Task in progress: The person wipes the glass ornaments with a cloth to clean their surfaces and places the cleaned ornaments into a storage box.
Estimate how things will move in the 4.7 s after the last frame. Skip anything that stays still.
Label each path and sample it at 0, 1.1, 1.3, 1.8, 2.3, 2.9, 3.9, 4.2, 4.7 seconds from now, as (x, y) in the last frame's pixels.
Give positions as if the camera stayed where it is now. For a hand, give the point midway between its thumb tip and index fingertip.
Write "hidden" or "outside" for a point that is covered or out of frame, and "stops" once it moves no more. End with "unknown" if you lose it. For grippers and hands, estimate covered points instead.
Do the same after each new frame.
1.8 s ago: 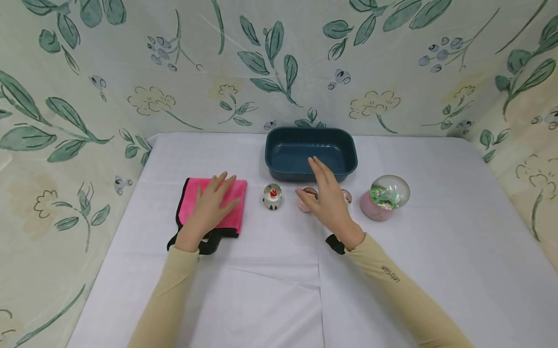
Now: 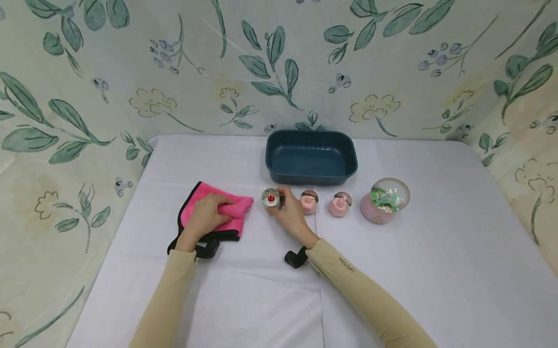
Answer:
pink cloth with black trim: (215, 212) (261, 206) (272, 207) (292, 208) (294, 208) (302, 210) stops
Santa snow globe with white base: (272, 199) (302, 189) (302, 192) (307, 194) (305, 196) (313, 203) stops
left hand: (236, 210) (262, 192) (272, 193) (297, 195) (304, 185) (320, 205) (319, 203) (320, 200) (323, 204)
right hand: (275, 200) (306, 190) (308, 193) (315, 195) (314, 197) (324, 201) (327, 204) stops

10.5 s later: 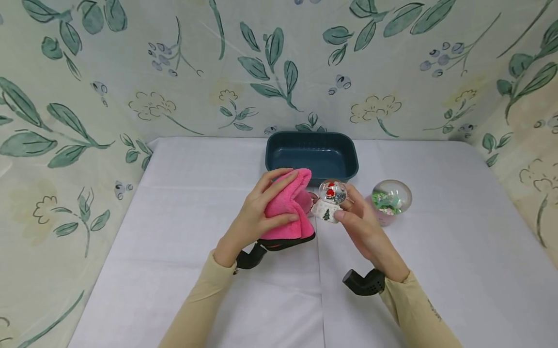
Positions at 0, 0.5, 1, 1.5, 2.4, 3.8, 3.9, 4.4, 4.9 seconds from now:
pink cloth with black trim: (288, 209) (289, 212) (290, 213) (295, 214) (298, 214) (296, 216) (298, 216) (293, 212) (296, 218)
Santa snow globe with white base: (330, 200) (333, 201) (325, 204) (317, 210) (318, 207) (316, 210) (317, 211) (315, 207) (316, 212)
left hand: (302, 197) (302, 199) (304, 199) (314, 197) (320, 207) (318, 209) (319, 209) (315, 208) (317, 213)
right hand: (338, 196) (339, 197) (335, 204) (323, 215) (325, 205) (322, 211) (324, 212) (321, 204) (322, 209)

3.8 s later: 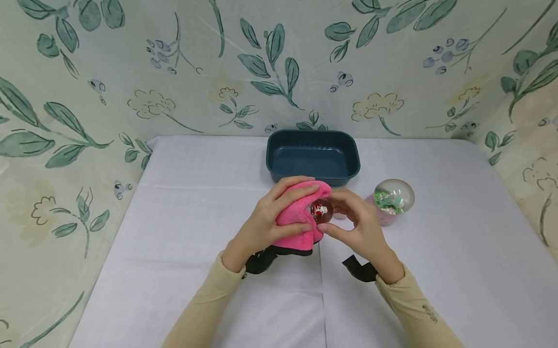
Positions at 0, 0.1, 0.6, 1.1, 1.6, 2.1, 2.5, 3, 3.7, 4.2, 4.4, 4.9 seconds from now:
right hand: (325, 212) (327, 212) (323, 205) (324, 209) (323, 211) (321, 205) (327, 218) (324, 210) (332, 222) (330, 205) (327, 204) (334, 199)

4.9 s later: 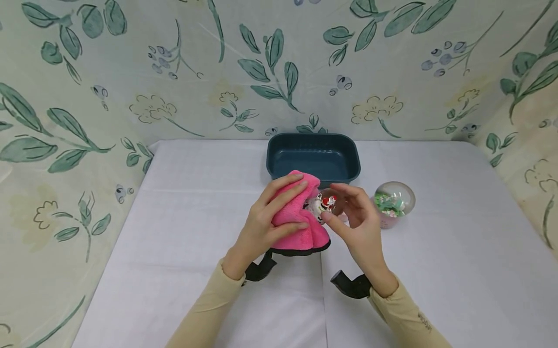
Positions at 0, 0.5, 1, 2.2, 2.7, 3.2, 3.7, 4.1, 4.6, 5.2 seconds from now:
pink cloth with black trim: (298, 214) (282, 213) (274, 214) (265, 218) (262, 219) (265, 220) (266, 220) stops
Santa snow globe with white base: (325, 205) (331, 195) (319, 169) (285, 138) (281, 141) (282, 148) stops
left hand: (312, 207) (293, 201) (286, 201) (278, 203) (277, 204) (279, 205) (280, 206) (282, 206) stops
right hand: (333, 201) (335, 185) (325, 158) (292, 127) (288, 133) (288, 139) (288, 142) (287, 145) (291, 139) (308, 126)

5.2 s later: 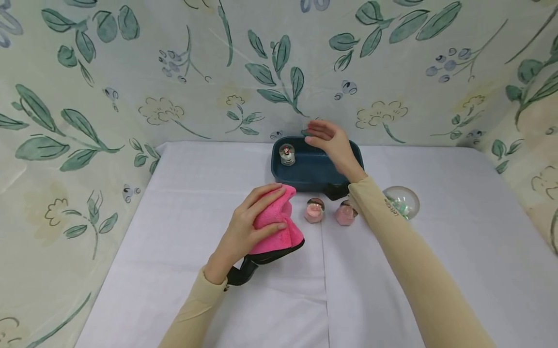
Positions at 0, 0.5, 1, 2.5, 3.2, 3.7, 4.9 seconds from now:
right hand: (313, 130) (329, 138) (337, 174) (317, 205) (316, 214) (317, 206) (333, 202)

